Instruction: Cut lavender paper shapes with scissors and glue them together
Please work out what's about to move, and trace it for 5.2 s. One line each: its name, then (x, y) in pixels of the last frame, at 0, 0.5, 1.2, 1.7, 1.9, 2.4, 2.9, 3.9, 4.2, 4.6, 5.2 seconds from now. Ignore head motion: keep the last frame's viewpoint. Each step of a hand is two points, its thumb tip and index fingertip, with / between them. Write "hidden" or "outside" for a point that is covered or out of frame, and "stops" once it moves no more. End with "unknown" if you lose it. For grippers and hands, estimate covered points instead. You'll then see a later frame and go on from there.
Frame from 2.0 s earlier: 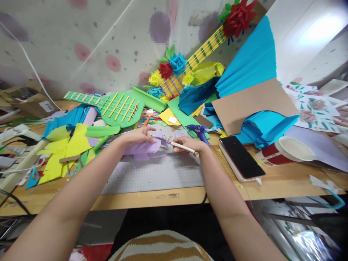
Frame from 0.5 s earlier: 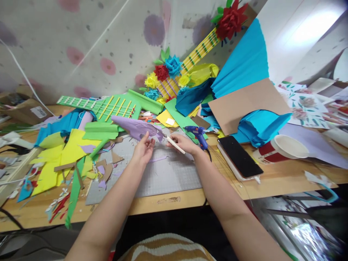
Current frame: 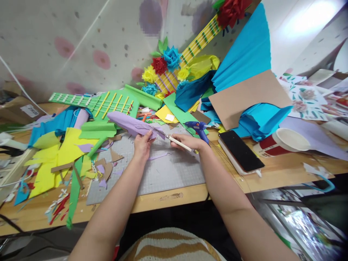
left hand: (152, 131)/(147, 130) (157, 133)/(153, 132) (154, 132)/(148, 130) (154, 132)/(149, 130) (155, 133)/(150, 130) (155, 133)/(151, 130) (156, 133)/(152, 130) (158, 135)/(154, 131) (159, 135)/(155, 131) (160, 137)/(155, 132) (159, 138)/(154, 132)

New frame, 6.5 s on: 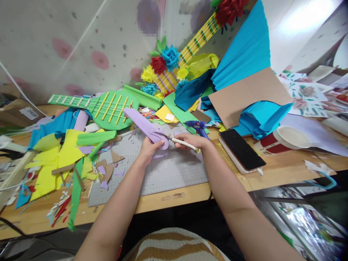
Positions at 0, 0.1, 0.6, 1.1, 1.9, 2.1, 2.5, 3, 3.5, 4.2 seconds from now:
lavender paper shape: (147, 128) (147, 128) (150, 127) (149, 129) (153, 126) (152, 126) (153, 125) (162, 119) (158, 120) (159, 128)
left hand: (165, 141)/(160, 134) (165, 141)/(160, 134) (167, 141)/(162, 135) (168, 142)/(163, 135) (167, 146)/(163, 138) (166, 146)/(163, 138) (165, 147)/(162, 139) (154, 136)/(148, 132) (145, 127)/(142, 127) (152, 128)/(148, 123)
right hand: (173, 147)/(179, 145) (173, 147)/(179, 145) (173, 147)/(177, 146) (173, 146)/(177, 145) (174, 146)/(182, 145) (173, 147)/(180, 145) (174, 145)/(180, 145) (175, 138)/(180, 140) (164, 140)/(174, 142) (169, 142)/(174, 149)

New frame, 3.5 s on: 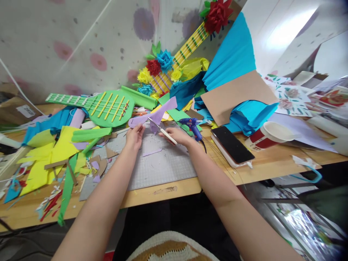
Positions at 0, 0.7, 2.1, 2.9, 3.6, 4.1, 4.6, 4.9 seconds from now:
white-handled scissors: (164, 133) (166, 133) (169, 134) (168, 134) (171, 136) (163, 134) (164, 136) (166, 136)
lavender paper shape: (153, 117) (152, 125) (153, 127) (153, 127) (148, 125) (143, 124) (139, 122) (142, 125)
left hand: (140, 124)/(137, 124) (146, 124)/(143, 120) (150, 127)/(146, 120) (149, 128)/(147, 123) (145, 126)/(137, 118) (140, 125)/(134, 121) (136, 124)/(125, 116) (141, 125)/(131, 117)
right hand: (158, 135)/(168, 138) (162, 137)/(167, 144) (162, 134)/(169, 143) (162, 137)/(171, 140) (166, 139)/(174, 142) (158, 137)/(162, 141) (157, 140)/(162, 139) (160, 141)/(166, 140)

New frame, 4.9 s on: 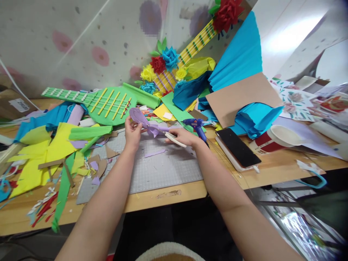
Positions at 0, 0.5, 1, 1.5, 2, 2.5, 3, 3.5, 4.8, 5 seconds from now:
white-handled scissors: (170, 136) (172, 133) (167, 132) (168, 134) (168, 132) (170, 130) (167, 132) (159, 133) (166, 129) (169, 140)
lavender paper shape: (147, 124) (147, 128) (142, 136) (142, 135) (142, 135) (140, 134) (141, 136) (139, 130) (146, 119) (145, 124)
small lavender paper offcut: hidden hidden (149, 126) (142, 126) (98, 154) stops
left hand: (144, 124)/(134, 115) (136, 125)/(123, 117) (151, 126)/(148, 119) (138, 120)/(138, 122) (95, 139)/(95, 138) (128, 131)/(123, 135) (130, 129)/(128, 133) (128, 128)/(127, 129) (143, 126)/(138, 125) (143, 126)/(139, 125)
right hand: (164, 141)/(170, 141) (172, 131)/(169, 141) (165, 137)/(170, 132) (166, 138)/(170, 133) (166, 136)/(170, 132) (166, 134)/(172, 132) (163, 135)/(168, 133) (160, 137)/(162, 134) (165, 137)/(170, 131) (168, 145)/(173, 141)

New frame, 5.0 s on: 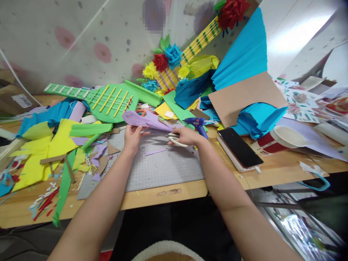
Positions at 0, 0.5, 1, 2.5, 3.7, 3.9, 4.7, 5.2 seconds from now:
white-handled scissors: (170, 138) (177, 138) stops
lavender paper shape: (147, 121) (153, 126) (157, 128) (156, 129) (157, 129) stops
left hand: (144, 124)/(140, 123) (150, 129)/(146, 126) (155, 133)/(151, 130) (155, 135)/(153, 132) (155, 135)/(155, 134) (155, 134)/(156, 133) (157, 136)/(160, 136) (155, 133)/(155, 134)
right hand: (169, 143)/(174, 140) (172, 144)/(178, 143) (173, 144)/(181, 144) (173, 145)/(180, 143) (171, 145)/(178, 143) (171, 145)/(179, 142) (171, 146)/(178, 144) (173, 144)/(181, 141)

